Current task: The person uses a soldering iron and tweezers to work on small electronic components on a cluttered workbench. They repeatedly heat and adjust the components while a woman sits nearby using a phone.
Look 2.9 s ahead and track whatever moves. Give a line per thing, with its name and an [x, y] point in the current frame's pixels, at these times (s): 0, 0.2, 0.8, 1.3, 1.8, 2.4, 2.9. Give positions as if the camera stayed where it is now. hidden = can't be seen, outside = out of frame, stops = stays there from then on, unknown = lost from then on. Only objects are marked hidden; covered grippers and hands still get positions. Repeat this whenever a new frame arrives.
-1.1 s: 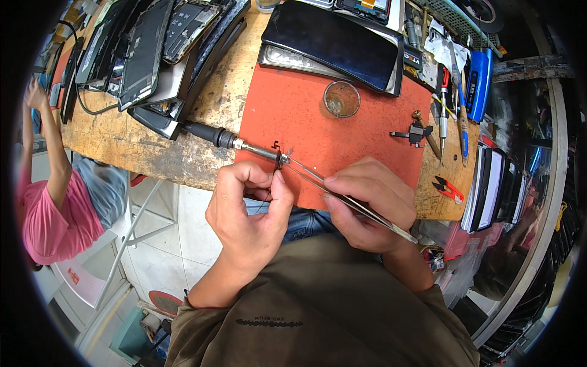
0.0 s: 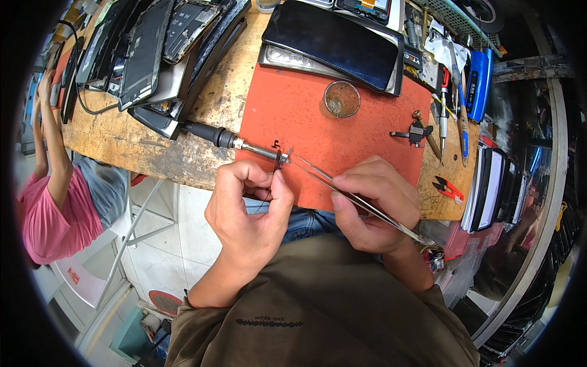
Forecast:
small black flex cable: [278, 163] [278, 162] [278, 162] [278, 162] [277, 162] [274, 181] [272, 200]

